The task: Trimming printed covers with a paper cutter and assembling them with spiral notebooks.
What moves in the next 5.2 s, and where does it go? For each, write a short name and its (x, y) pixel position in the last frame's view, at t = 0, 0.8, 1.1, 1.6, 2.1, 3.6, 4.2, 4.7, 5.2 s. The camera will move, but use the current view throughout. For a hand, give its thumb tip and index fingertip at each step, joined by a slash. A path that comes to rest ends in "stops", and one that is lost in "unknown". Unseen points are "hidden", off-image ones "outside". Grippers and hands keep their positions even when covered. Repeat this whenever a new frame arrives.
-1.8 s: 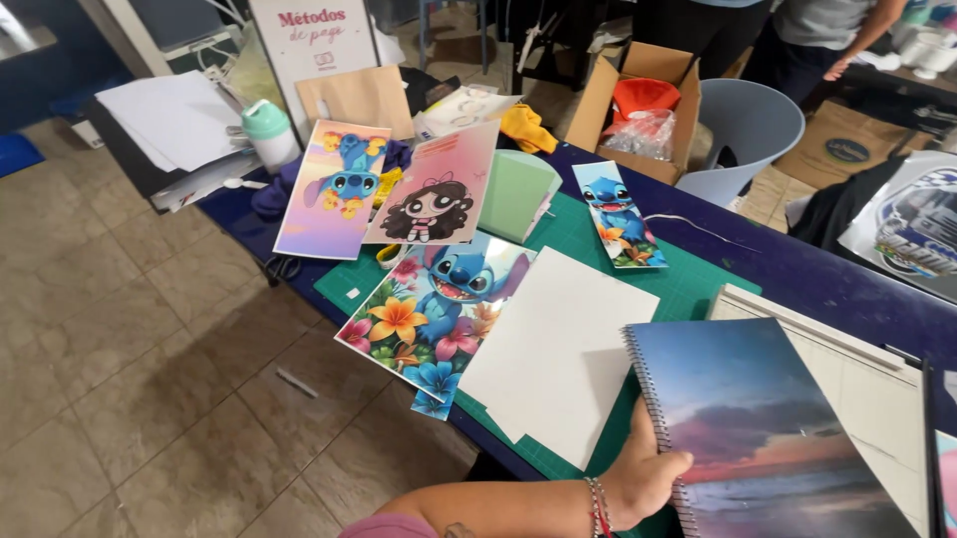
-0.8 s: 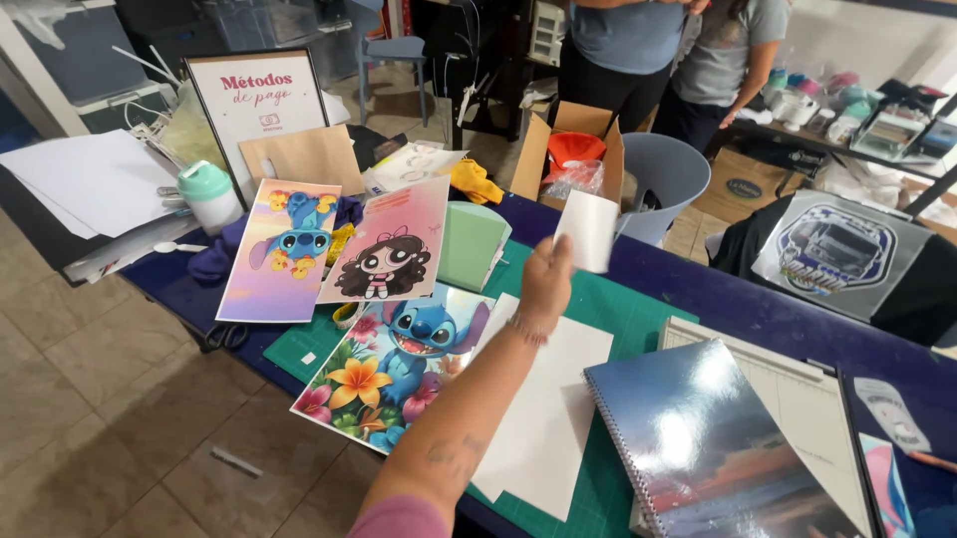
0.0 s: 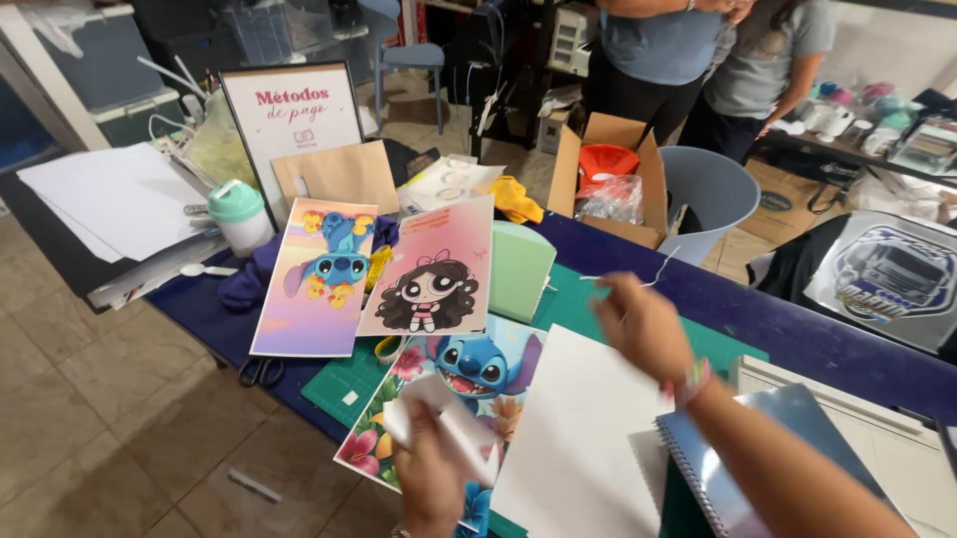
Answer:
spiral notebook with sunset cover: (763, 456) (763, 456) (763, 456) (763, 456) (763, 456) (763, 456) (763, 456) (763, 456) outside
Stitch print offcut with blue face: (444, 426) (451, 531) outside outside outside (314, 384) hidden hidden hidden
thin white paper sliver: (646, 282) hidden hidden hidden outside hidden hidden hidden hidden
left hand: (414, 407)/(417, 397) outside/(486, 501) outside/(407, 508) outside outside (318, 375)/(324, 387) outside outside outside
right hand: (597, 304)/(600, 285) (489, 519)/(470, 516) outside outside outside unknown

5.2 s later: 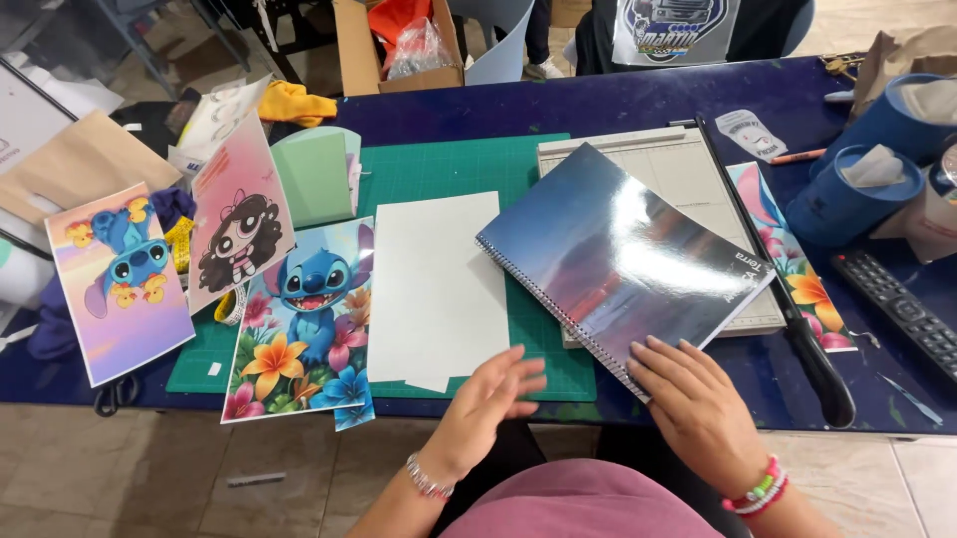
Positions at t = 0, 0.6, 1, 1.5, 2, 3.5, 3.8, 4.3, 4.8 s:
spiral notebook with sunset cover: (625, 269) (642, 282) (627, 302) (581, 321) (582, 321) (633, 299) (637, 299) (640, 298) (648, 293)
left hand: (510, 378)/(515, 347) (516, 353)/(503, 320) (549, 397)/(536, 383) (538, 398)/(528, 390) (515, 389)/(518, 382) (518, 380)/(516, 379) stops
right hand: (653, 394)/(627, 364) (759, 388)/(744, 346) (608, 406)/(606, 363) (565, 386)/(554, 365) (558, 384)/(546, 358) (547, 376)/(541, 358) stops

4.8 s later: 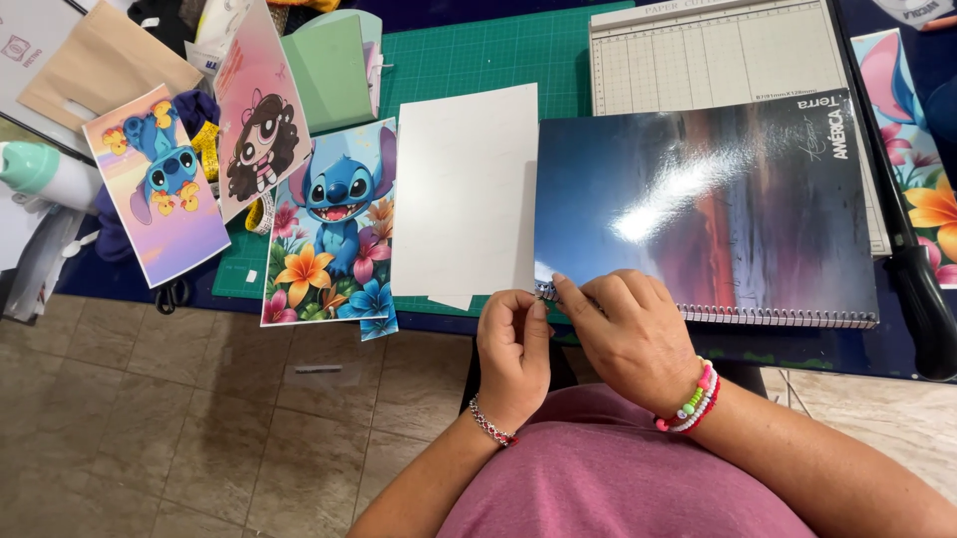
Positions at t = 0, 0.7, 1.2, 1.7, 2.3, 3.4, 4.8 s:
spiral notebook with sunset cover: (703, 212) (697, 216) (697, 216) (699, 217) (695, 217) (675, 216) (596, 210)
left hand: (535, 303)/(539, 308) (534, 312)/(539, 315) (539, 314)/(544, 317) (529, 319)/(530, 326) (546, 319)/(552, 314) (531, 336)/(530, 335) (572, 324)/(575, 330)
right hand: (579, 305)/(561, 285) (569, 305)/(553, 285) (570, 311)/(550, 290) (579, 307)/(557, 292) (574, 311)/(558, 294) (582, 320)/(563, 298) (599, 305)/(594, 285)

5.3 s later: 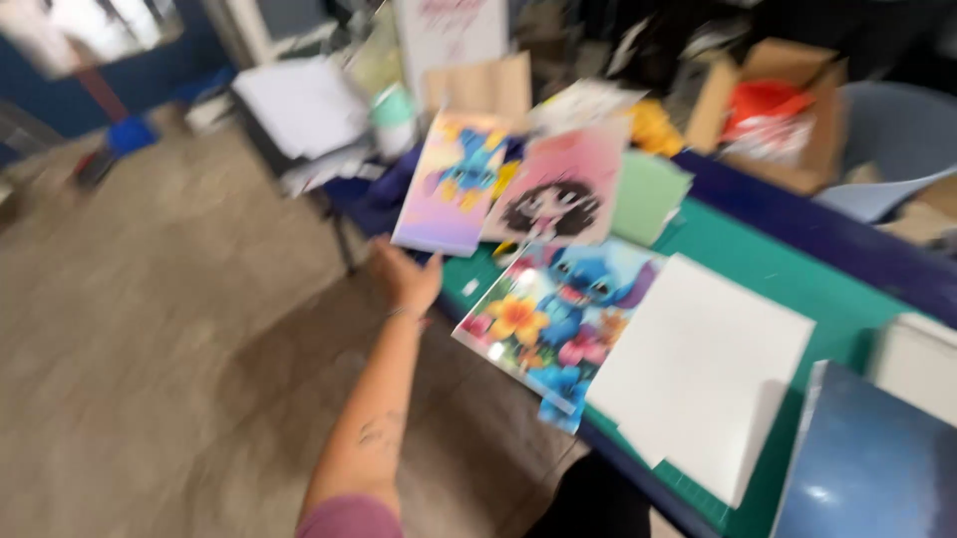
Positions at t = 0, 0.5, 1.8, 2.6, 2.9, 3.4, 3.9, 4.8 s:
black-handled scissors: (375, 264) (351, 267) outside outside outside outside outside outside
left hand: (439, 259)/(394, 236) (356, 279)/(339, 276) outside outside outside outside outside outside

